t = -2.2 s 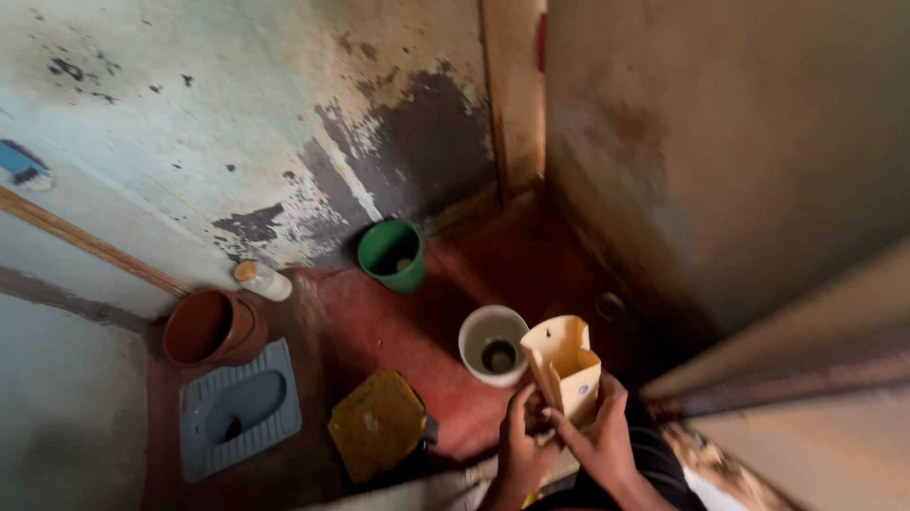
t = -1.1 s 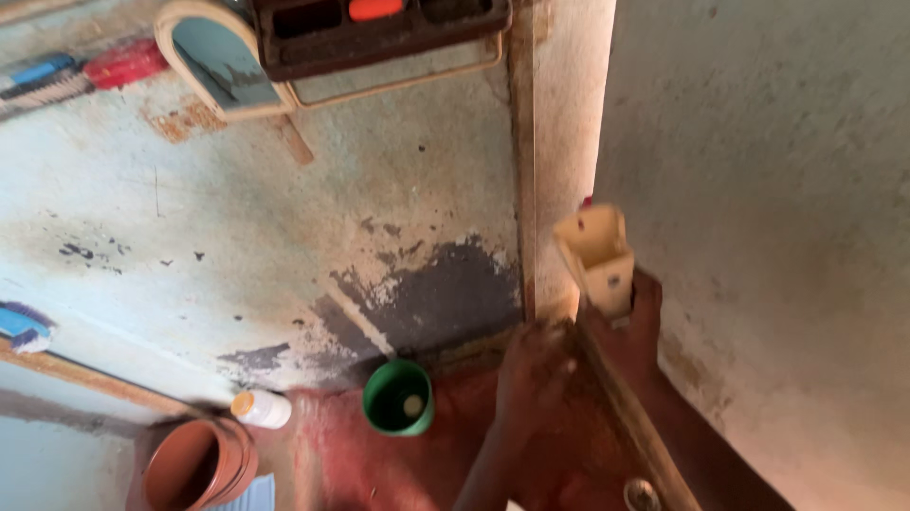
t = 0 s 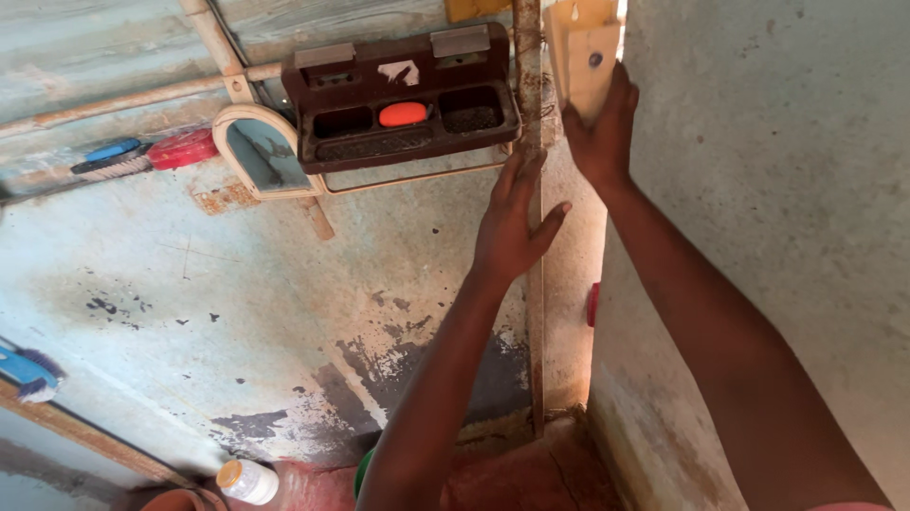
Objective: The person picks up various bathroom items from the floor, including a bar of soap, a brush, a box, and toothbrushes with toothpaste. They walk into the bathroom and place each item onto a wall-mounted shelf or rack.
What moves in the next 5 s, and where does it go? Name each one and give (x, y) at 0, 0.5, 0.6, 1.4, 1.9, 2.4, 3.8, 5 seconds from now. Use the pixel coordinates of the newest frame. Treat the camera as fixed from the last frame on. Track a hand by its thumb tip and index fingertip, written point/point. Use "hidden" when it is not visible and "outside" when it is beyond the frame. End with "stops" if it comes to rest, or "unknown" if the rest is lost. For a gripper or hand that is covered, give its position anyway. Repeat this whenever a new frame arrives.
beige plastic toothbrush holder: (584, 57) (560, 65) (551, 106) (551, 106) (551, 106) hidden hidden hidden
left hand: (566, 207)/(539, 154) (539, 269)/(512, 219) (543, 283)/(516, 235) (546, 408)/(524, 373) outside/(536, 472) outside unknown
right hand: (568, 108)/(619, 61) (545, 110)/(590, 65) (542, 128)/(589, 84) (564, 391)/(582, 348) (590, 503)/(608, 465) outside unknown

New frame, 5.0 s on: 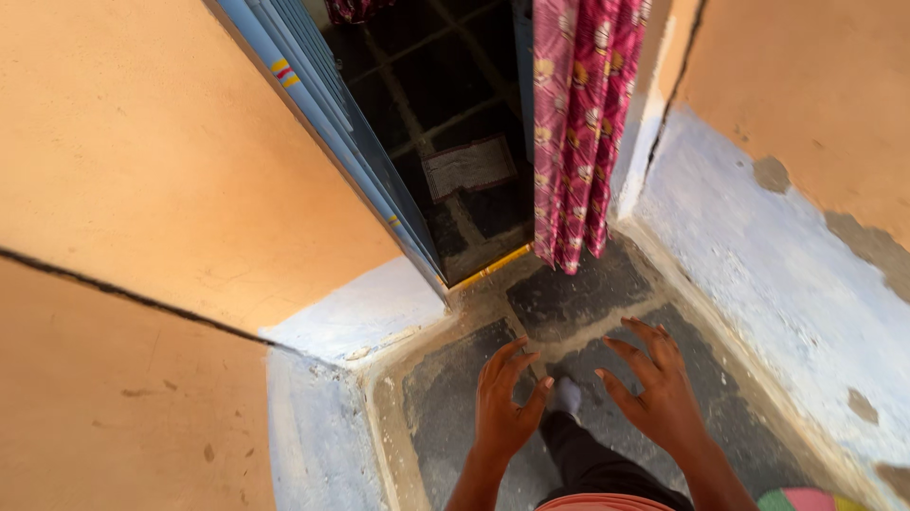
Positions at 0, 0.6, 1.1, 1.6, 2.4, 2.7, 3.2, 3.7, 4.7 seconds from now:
left hand: (547, 379)/(534, 354) (500, 193)/(485, 176) (469, 125)/(456, 109) (438, 49)/(428, 36) outside outside outside outside outside
right hand: (599, 374)/(607, 340) (532, 180)/(531, 152) (503, 109)/(502, 84) (457, 44)/(456, 23) outside outside outside outside outside

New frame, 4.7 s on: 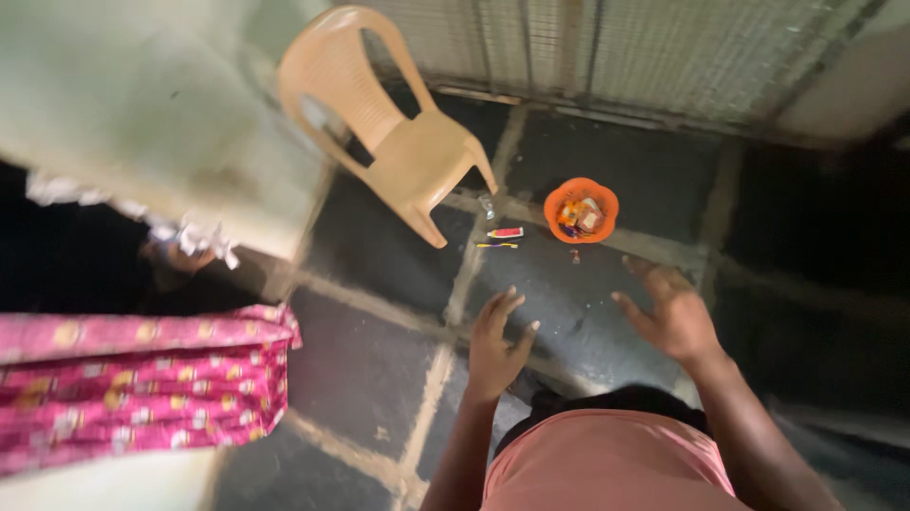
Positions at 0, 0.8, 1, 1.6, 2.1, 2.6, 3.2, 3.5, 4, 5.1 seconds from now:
yellow and purple toothbrush: (496, 246) (496, 246) (496, 246) (496, 246) (496, 246) (496, 246) (496, 246) (496, 246) (496, 246) (508, 267)
left hand: (534, 325)/(520, 298) (551, 154)/(546, 132) (557, 139)/(552, 120) (542, 152)/(542, 138) (522, 182)/(524, 172) (509, 213)/(510, 204) (512, 230)/(513, 221) (512, 237)/(512, 226) (505, 235)/(504, 225) (509, 244)/(507, 237)
right hand: (619, 299)/(631, 261) (639, 138)/(653, 111) (632, 124)/(646, 98) (586, 183)/(599, 175) (554, 202)/(564, 198) (535, 235)/(541, 234) (570, 240)/(573, 239) (531, 237)/(533, 236) (511, 253)/(514, 250) (510, 236)/(511, 237)

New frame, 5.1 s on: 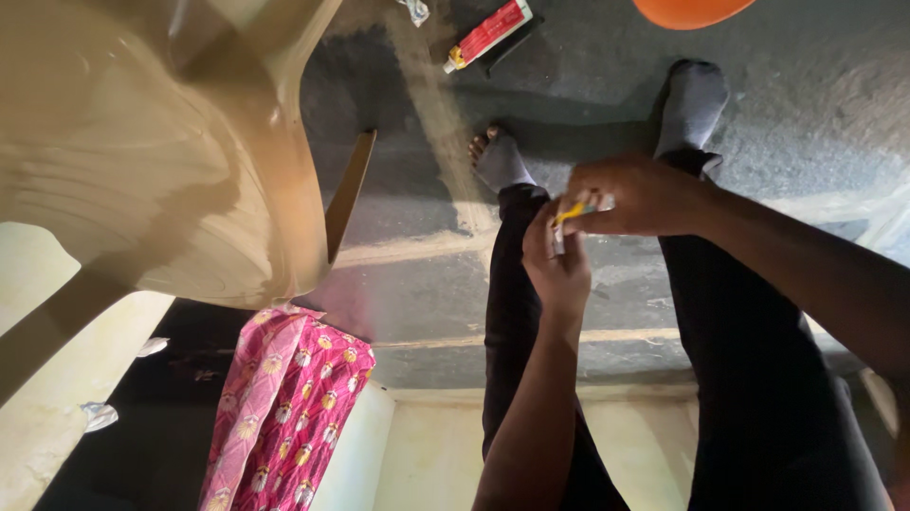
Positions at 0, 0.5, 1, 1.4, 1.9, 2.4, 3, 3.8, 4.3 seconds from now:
yellow and purple toothbrush: (573, 213) (499, 222) (515, 219) (555, 212) (633, 290) (738, 436) outside outside outside
red toothpaste tube: (489, 34) (466, 49) (547, 93) (628, 135) (825, 294) outside hidden outside outside
left hand: (574, 221)/(553, 195) (496, 220)/(491, 197) (509, 211)/(505, 187) (561, 217)/(564, 208) (653, 306)/(652, 293) outside unknown
right hand: (572, 222)/(572, 203) (464, 71)/(453, 43) unknown

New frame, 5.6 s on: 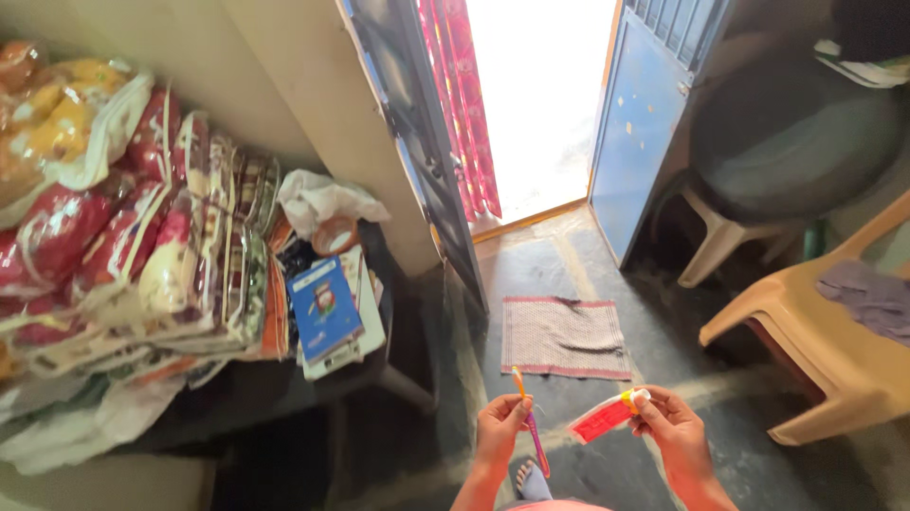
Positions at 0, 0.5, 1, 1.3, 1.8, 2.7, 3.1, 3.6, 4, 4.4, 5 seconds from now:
yellow and purple toothbrush: (530, 420) (530, 292) (554, 158) (536, 128) (511, 64) outside outside outside outside outside outside
red toothpaste tube: (607, 416) (592, 308) (607, 141) (585, 102) (548, 51) outside outside outside outside outside outside
left hand: (527, 402)/(530, 400) (529, 277)/(532, 281) (551, 146)/(552, 150) (531, 118)/(534, 121) (510, 57)/(511, 61) outside outside outside outside outside outside
right hand: (644, 402)/(636, 393) (626, 292)/(620, 291) (630, 125)/(627, 127) (605, 85)/(602, 89) (565, 38)/(564, 42) outside outside outside outside outside outside

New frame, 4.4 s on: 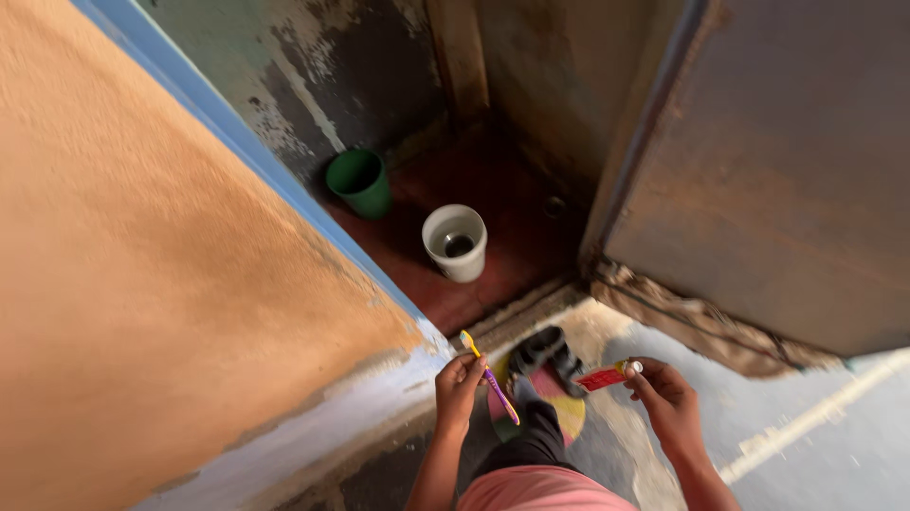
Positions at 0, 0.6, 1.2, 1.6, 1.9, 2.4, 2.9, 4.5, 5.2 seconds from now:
yellow and purple toothbrush: (491, 378) (473, 226) (424, 0) outside outside outside outside hidden hidden
red toothpaste tube: (607, 376) (547, 199) outside outside outside hidden hidden hidden hidden
left hand: (482, 359)/(485, 360) (468, 211)/(470, 212) outside outside outside outside outside outside outside
right hand: (633, 372)/(631, 363) (570, 199)/(568, 191) outside outside outside unknown

